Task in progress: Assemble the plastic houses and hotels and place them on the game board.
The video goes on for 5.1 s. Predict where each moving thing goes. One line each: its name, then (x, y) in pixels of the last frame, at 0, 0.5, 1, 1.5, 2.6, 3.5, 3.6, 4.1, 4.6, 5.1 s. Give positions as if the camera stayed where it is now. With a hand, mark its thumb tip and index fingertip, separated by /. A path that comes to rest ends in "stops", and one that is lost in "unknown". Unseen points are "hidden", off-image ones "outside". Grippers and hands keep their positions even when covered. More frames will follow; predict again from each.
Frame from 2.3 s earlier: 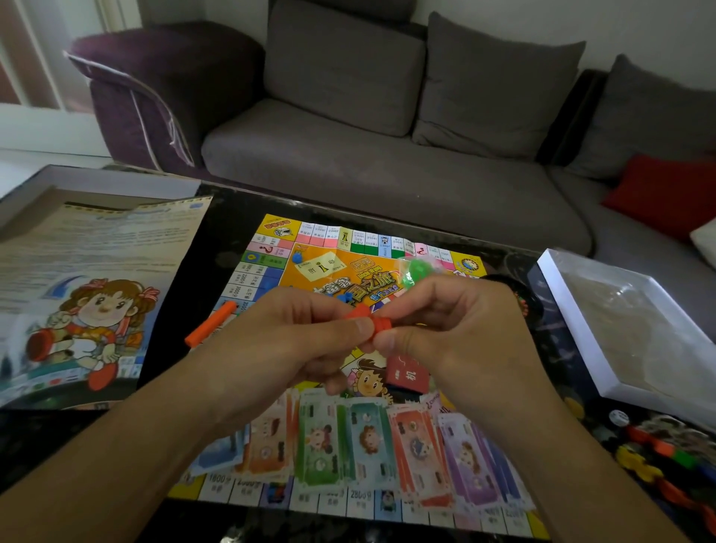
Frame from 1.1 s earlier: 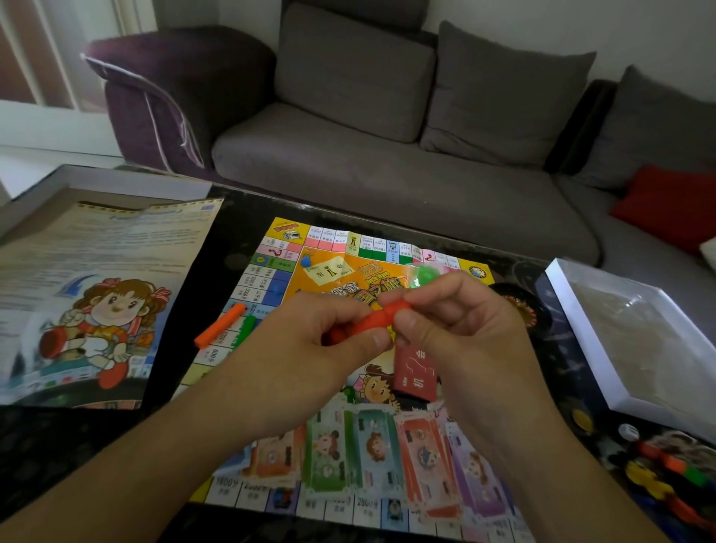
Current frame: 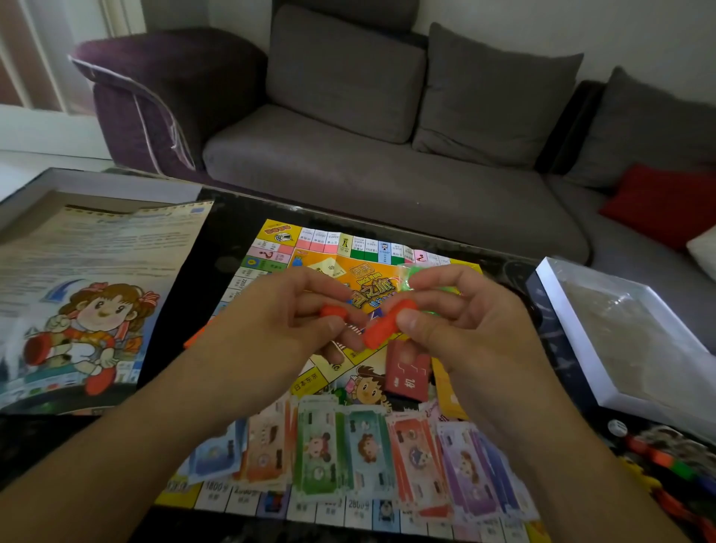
stack of red plastic houses: (388, 322) (384, 346) (368, 333) (367, 349) (344, 349) (289, 335) (267, 343) (243, 358) stops
stack of blue plastic houses: hidden hidden hidden hidden hidden hidden hidden hidden (309, 336) (310, 314)
left hand: (333, 323)/(352, 304) (338, 316)/(355, 305) (342, 335)/(356, 313) (347, 342)/(362, 328) (353, 312)/(368, 338) (253, 274)/(257, 292) (240, 260)/(243, 268) (279, 284)/(288, 297) (312, 323)/(322, 328) (310, 322)/(323, 309)
right hand: (400, 317)/(410, 288) (387, 328)/(370, 313) (376, 331)/(370, 320) (375, 342)/(365, 333) (326, 400)/(339, 290) (274, 365)/(298, 311) (251, 371)/(267, 332) (379, 346)/(366, 322) (341, 328)/(326, 303) (353, 321)/(345, 317)

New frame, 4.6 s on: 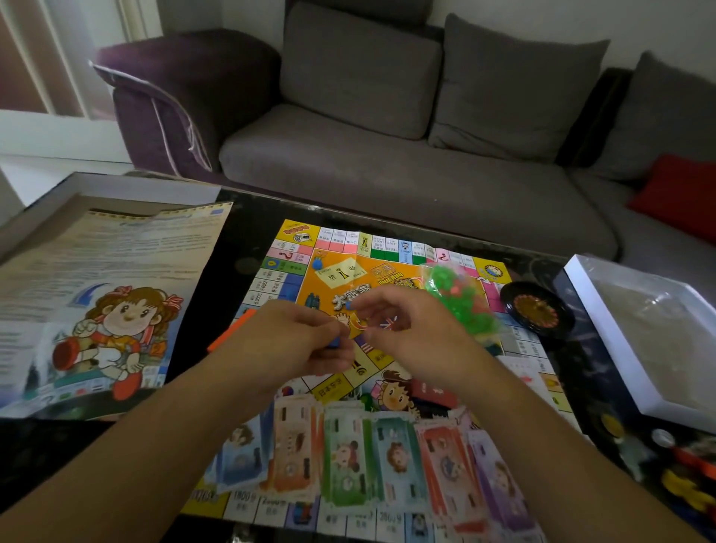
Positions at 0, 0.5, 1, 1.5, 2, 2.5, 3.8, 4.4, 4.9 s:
stack of blue plastic houses: (335, 340) (336, 318) (369, 311) (377, 318) (376, 328) (373, 332) (296, 275) (374, 331) (381, 325)
left hand: (337, 327)/(347, 332) (336, 327)/(349, 312) (370, 322)/(384, 309) (370, 327)/(386, 315) (378, 336)/(396, 323) (371, 345)/(388, 325) (307, 273)/(313, 282) (374, 339)/(389, 343) (378, 334)/(397, 337)
right hand: (367, 332)/(351, 306) (379, 324)/(371, 320) (385, 327)/(391, 310) (389, 330)/(382, 318) (384, 341)/(384, 332) (389, 343)/(381, 321) (370, 314)/(357, 309) (391, 341)/(389, 330) (395, 335)/(394, 318)

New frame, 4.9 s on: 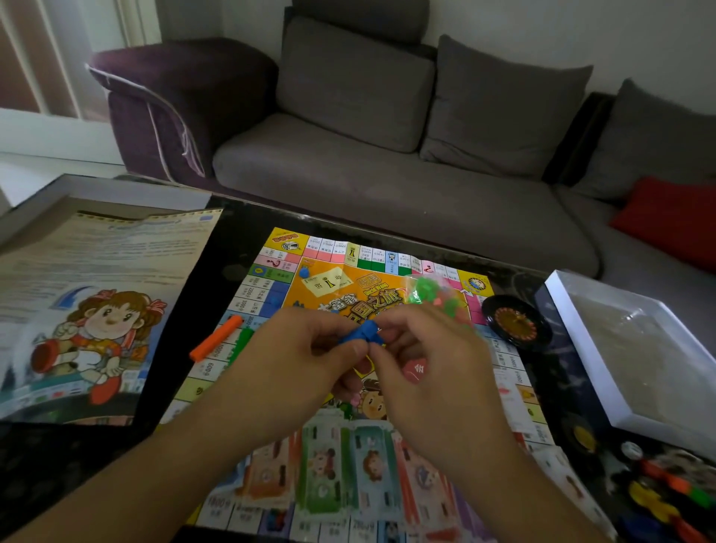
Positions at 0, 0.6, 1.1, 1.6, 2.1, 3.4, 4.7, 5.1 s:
stack of blue plastic houses: (359, 335) (360, 329) (360, 337) (355, 333) (358, 330) (272, 316) hidden (367, 334)
left hand: (356, 344)/(374, 347) (353, 333)/(369, 338) (360, 342)/(376, 345) (367, 341)/(378, 338) (362, 336)/(379, 340) (288, 296)/(299, 304) (298, 289)/(311, 295) (381, 347)/(398, 341)
right hand: (372, 344)/(371, 328) (372, 342)/(359, 314) (382, 336)/(383, 321) (377, 336)/(375, 329) (383, 337)/(373, 322) (348, 316)/(335, 295) (340, 299)/(333, 291) (383, 345)/(382, 325)

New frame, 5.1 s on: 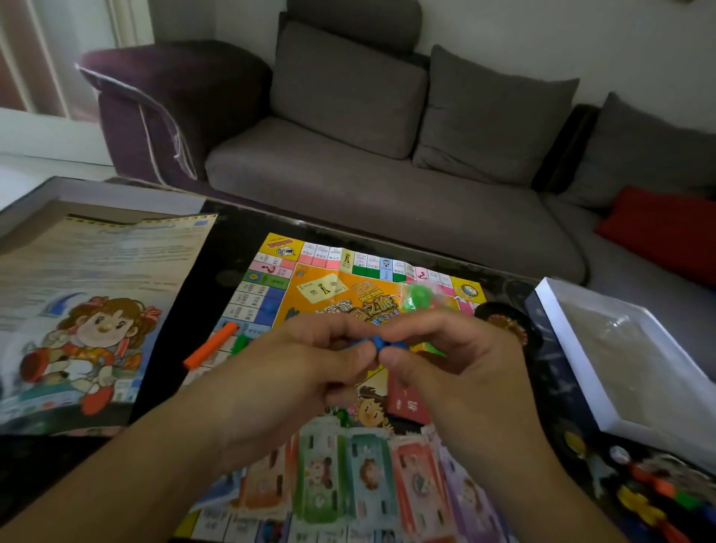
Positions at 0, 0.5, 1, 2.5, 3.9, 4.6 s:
stack of blue plastic houses: (367, 344) (354, 361) (345, 342) (208, 282) (356, 346) (350, 338)
left hand: (381, 357)/(397, 351) (372, 376)/(395, 358) (352, 343)/(374, 324) (236, 250)/(236, 252) (391, 354)/(385, 367) (380, 346)/(368, 364)
right hand: (383, 355)/(383, 335) (378, 367)/(372, 356) (375, 362)/(378, 337) (294, 341)/(294, 327) (380, 369)/(379, 340) (381, 358)/(387, 344)

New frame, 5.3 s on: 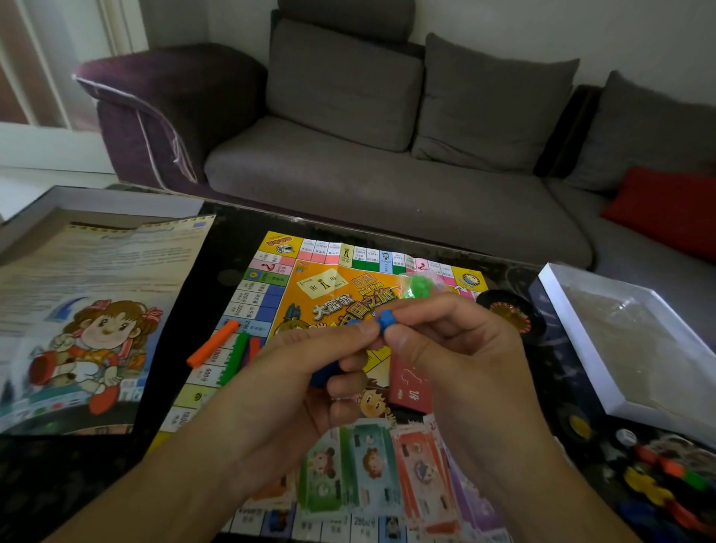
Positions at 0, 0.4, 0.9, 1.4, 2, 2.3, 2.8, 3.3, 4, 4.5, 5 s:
stack of blue plastic houses: (336, 365) (336, 364) (353, 331) (354, 322) (347, 353) (354, 359) (373, 365) (377, 328) (312, 356) (255, 344) (254, 347)
left hand: (385, 331)/(392, 348) (402, 337)/(382, 363) (398, 341)/(385, 362) (393, 333)/(399, 365) (375, 344)/(387, 370) (375, 347)/(384, 379) (365, 355)/(361, 395) (371, 326)/(385, 357) (269, 318)/(249, 319) (244, 352)/(225, 331) (306, 338)/(300, 345)
right hand: (392, 338)/(391, 319) (389, 342)/(394, 328) (386, 349)/(394, 335) (397, 339)/(415, 331) (395, 368)/(387, 352) (386, 374)/(374, 350) (381, 374)/(376, 354) (389, 354)/(386, 299) (295, 396)/(300, 318) (242, 386)/(245, 322) (351, 378)/(332, 377)

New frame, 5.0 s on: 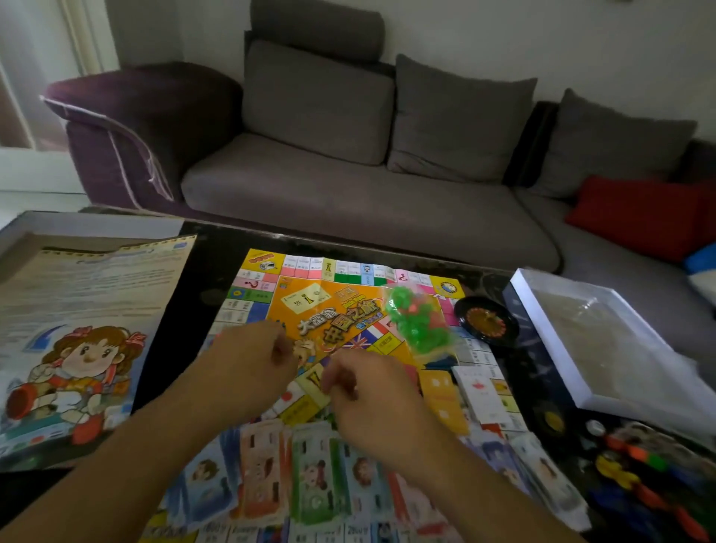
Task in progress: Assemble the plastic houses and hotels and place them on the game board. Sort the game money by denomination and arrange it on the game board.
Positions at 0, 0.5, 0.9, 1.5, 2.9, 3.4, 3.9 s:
clear bag of green and red pieces: (420, 319) (420, 319) (432, 316) (406, 282) hidden (115, 300) (115, 300)
left hand: (298, 353)/(292, 359) (390, 424)/(398, 433) (377, 413)/(389, 422) (413, 337)/(397, 326) (169, 250)/(167, 235) (326, 386)/(334, 368) (380, 484)/(393, 487)
right hand: (344, 389)/(325, 390) (427, 461)/(410, 467) (425, 361)/(420, 334) (418, 302)/(413, 288) unknown

